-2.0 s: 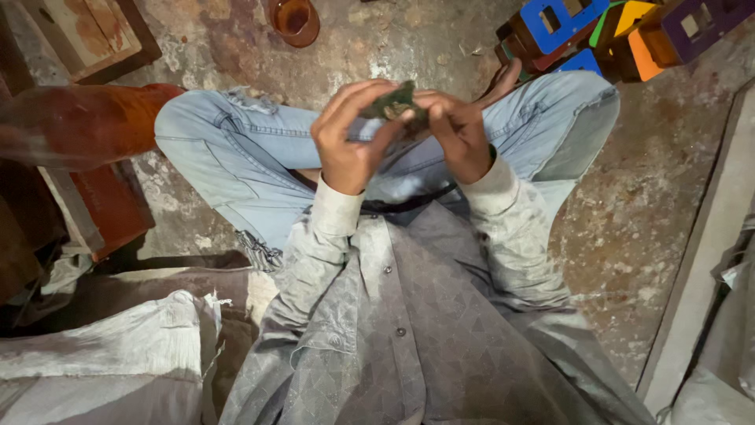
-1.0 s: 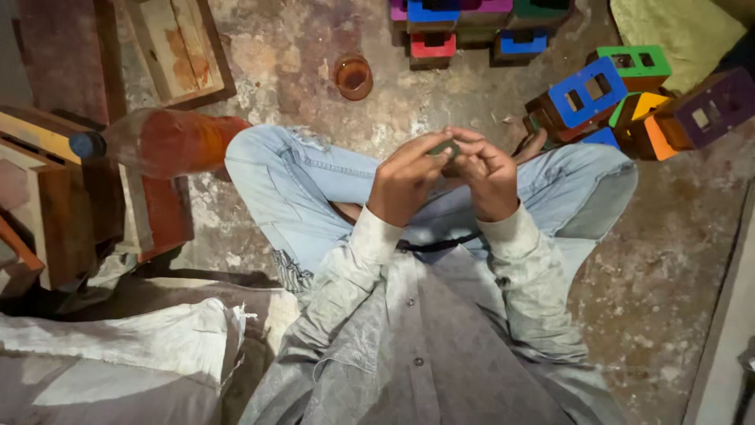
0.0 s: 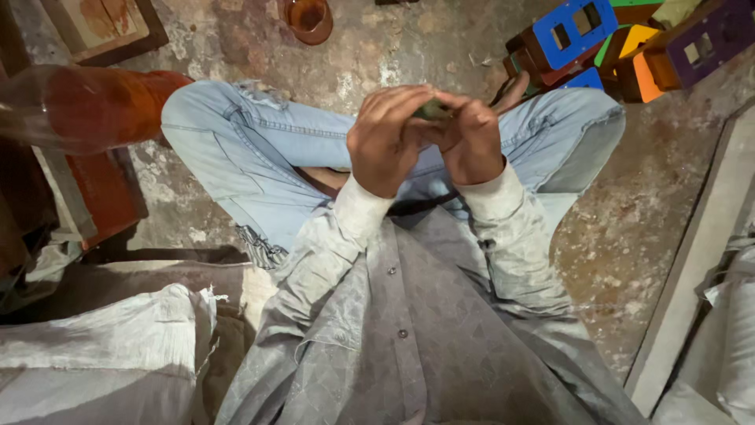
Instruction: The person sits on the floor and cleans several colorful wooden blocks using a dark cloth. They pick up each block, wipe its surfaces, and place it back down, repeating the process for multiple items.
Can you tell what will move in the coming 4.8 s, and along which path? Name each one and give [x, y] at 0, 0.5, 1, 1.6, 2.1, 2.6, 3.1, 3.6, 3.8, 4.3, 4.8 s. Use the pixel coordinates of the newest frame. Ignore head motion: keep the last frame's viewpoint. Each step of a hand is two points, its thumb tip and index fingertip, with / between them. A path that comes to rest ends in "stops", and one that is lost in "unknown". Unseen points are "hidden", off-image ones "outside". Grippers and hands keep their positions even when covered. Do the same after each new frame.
dark green cloth: [433, 110] [443, 116] [437, 122] [416, 109] [432, 106] [424, 111] [416, 104] [433, 114] [429, 113] [426, 115] [460, 107]
left hand: [420, 116]/[426, 96] [447, 136]/[425, 91] [447, 136]/[437, 102] [409, 112]/[407, 95] [430, 132]/[419, 89] [416, 113]/[418, 91] [426, 107]/[417, 87] [430, 126]/[427, 91] [414, 118]/[426, 89] [412, 111]/[423, 93] [404, 108]/[382, 71]
right hand: [473, 116]/[444, 105] [456, 124]/[455, 107] [460, 111]/[449, 108] [420, 129]/[438, 87] [454, 104]/[445, 91] [441, 114]/[432, 100] [432, 116]/[432, 95] [446, 113]/[440, 100] [446, 113]/[438, 98] [447, 117]/[433, 114] [473, 114]/[470, 90]

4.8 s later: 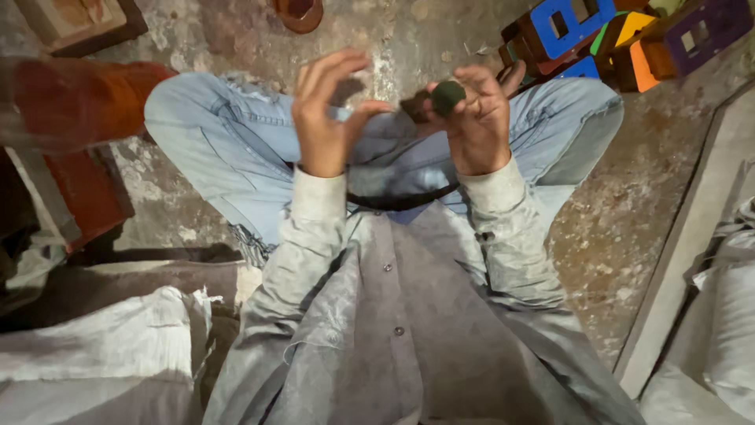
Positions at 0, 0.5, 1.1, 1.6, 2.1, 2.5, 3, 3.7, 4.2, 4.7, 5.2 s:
dark green cloth: [447, 98] [542, 134] [565, 141] [466, 77] outside [279, 4] [274, 5] outside [273, 51] [250, 45] [253, 38]
blue-faced wooden block: [571, 18] [571, 18] [570, 8] [359, 94] [322, 95] [326, 95] [318, 94] [318, 92] [321, 96] [306, 94] [313, 90]
left hand: [389, 103]/[365, 65] [496, 86]/[481, 27] [559, 45]/outside [364, 139]/[330, 78] [294, 82]/[328, 69] [302, 80]/[326, 70] [294, 82]/[317, 70] [290, 86]/[313, 72] [283, 94]/[314, 68] [276, 90]/[320, 64] [279, 90]/[329, 65]
right hand: [461, 105]/[456, 80] [568, 136]/[557, 124] [579, 149]/[575, 137] [463, 81]/[484, 62] [291, 6]/outside [282, 2]/outside outside outside [291, 54]/[271, 38] [279, 56]/[251, 43] [283, 59]/[261, 46]

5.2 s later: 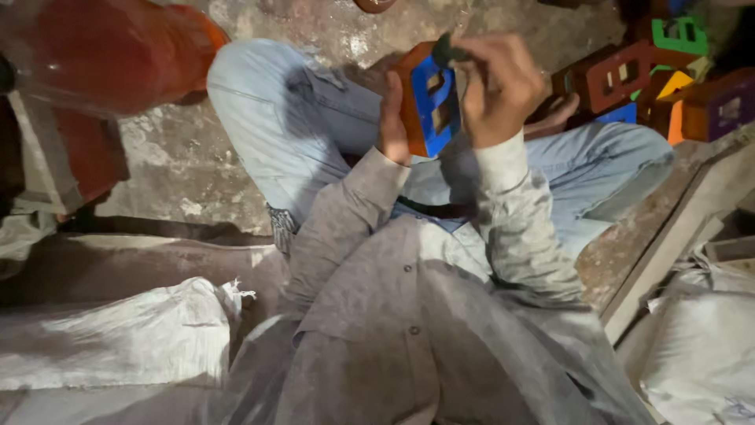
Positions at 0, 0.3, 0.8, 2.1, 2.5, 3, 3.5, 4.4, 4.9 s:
dark green cloth: [445, 51] [440, 62] [450, 91] [426, 179] [425, 167] [429, 148] [423, 164] [413, 121] [420, 118]
blue-faced wooden block: [428, 100] [424, 105] [423, 109] [418, 114] [417, 106] [425, 108] [415, 106] [430, 96] [434, 104]
left hand: [387, 85]/[438, 74] [388, 88]/[433, 62] [372, 87]/[430, 61] [357, 99]/[407, 76] [364, 96]/[412, 87] [372, 94]/[417, 85] [367, 90]/[412, 76] [381, 83]/[425, 86] [393, 86]/[441, 84]
right hand: [466, 83]/[453, 63] [465, 94]/[450, 73] [479, 103]/[462, 85] [465, 167]/[457, 145] [454, 170]/[438, 154] [442, 173]/[437, 149] [448, 173]/[439, 152] [439, 144]/[426, 123] [449, 138]/[433, 117]

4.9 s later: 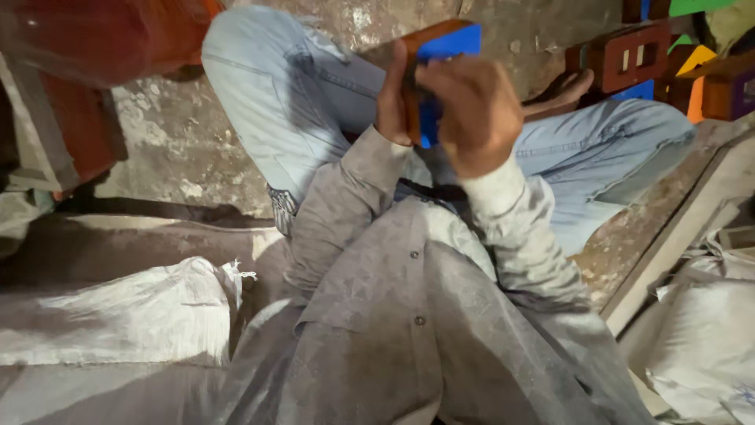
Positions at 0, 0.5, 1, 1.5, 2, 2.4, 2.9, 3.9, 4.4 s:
dark green cloth: [419, 78] [459, 39] [462, 132] [419, 135] [442, 83] [596, 41] [593, 92] [630, 35] [637, 72]
blue-faced wooden block: [436, 65] [436, 85] [418, 77] [415, 68] [422, 74] [422, 80] [435, 80] [445, 83] outside
left hand: [391, 45]/[444, 42] [379, 47]/[451, 39] [358, 46]/[413, 26] [354, 46]/[409, 31] [366, 44]/[436, 42] [358, 42]/[449, 39] [366, 57]/[433, 42] [370, 61]/[454, 43] outside
right hand: [450, 100]/[432, 76] [482, 53]/[469, 26] [476, 138]/[470, 123] [441, 152]/[421, 130] [469, 94]/[459, 70] [607, 43]/[615, 26] [596, 96]/[609, 84] [629, 45]/[652, 29] [639, 78]/[655, 65]

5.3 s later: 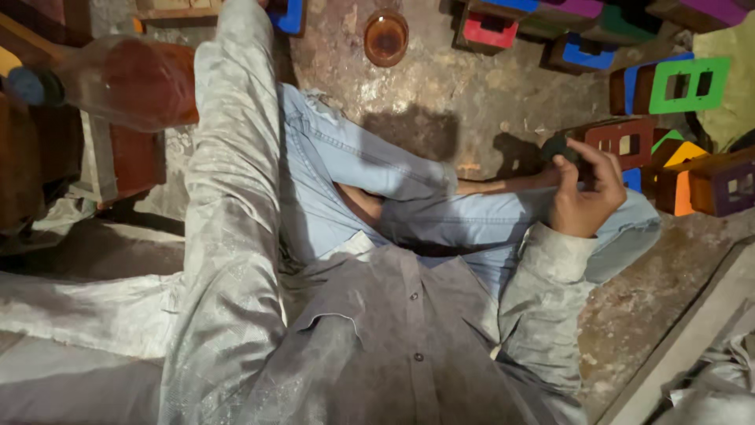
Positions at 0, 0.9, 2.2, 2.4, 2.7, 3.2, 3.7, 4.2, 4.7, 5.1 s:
dark green cloth: [559, 150] [553, 175] hidden hidden [528, 178] [446, 104] [379, 37] [386, 41] [387, 41] [391, 21]
red-brown wooden block: [616, 144] [616, 144] [633, 169] [580, 204] [444, 215] [363, 166] [408, 168] stops
left hand: [262, 1]/outside outside [630, 228]/[708, 159] [592, 281]/[638, 149] [438, 273]/[429, 141] [276, 186]/[342, 119] [335, 142]/[378, 120] [344, 143]/[380, 119] stops
right hand: [560, 156]/[572, 144] [550, 180]/[555, 172] [507, 178]/[522, 159] [518, 180]/[529, 162] [533, 179]/[540, 167] [450, 108]/[453, 93] [382, 38]/[376, 24] [386, 43]/[387, 29] [388, 41]/[388, 26] [395, 25]/[396, 8]

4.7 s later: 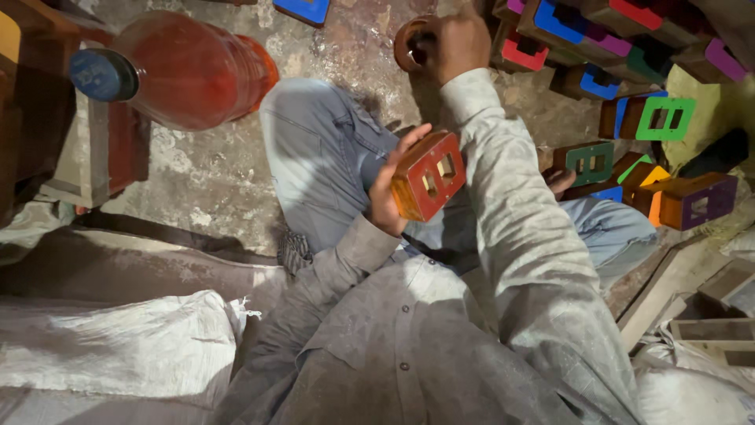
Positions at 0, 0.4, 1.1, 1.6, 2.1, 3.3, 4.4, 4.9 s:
dark green cloth: [422, 42] [443, 27] [455, 92] [414, 177] [408, 176] [405, 213] [438, 193] [454, 175]
red-brown wooden block: [429, 176] [428, 172] [418, 168] [417, 170] [418, 175] [415, 173] [411, 167] [412, 164]
left hand: [394, 151]/[426, 128] [389, 151]/[420, 126] [360, 145]/[405, 119] [371, 149]/[406, 126] [375, 152]/[406, 127] [362, 150]/[403, 128] [354, 147]/[400, 126] [348, 149]/[402, 126]
right hand: [423, 42]/[427, 28] [447, 31]/[453, 14] [465, 106]/[464, 85] [449, 168]/[439, 149] [439, 183]/[430, 162] [434, 204]/[422, 195] [460, 204]/[445, 188] [471, 195]/[462, 179]

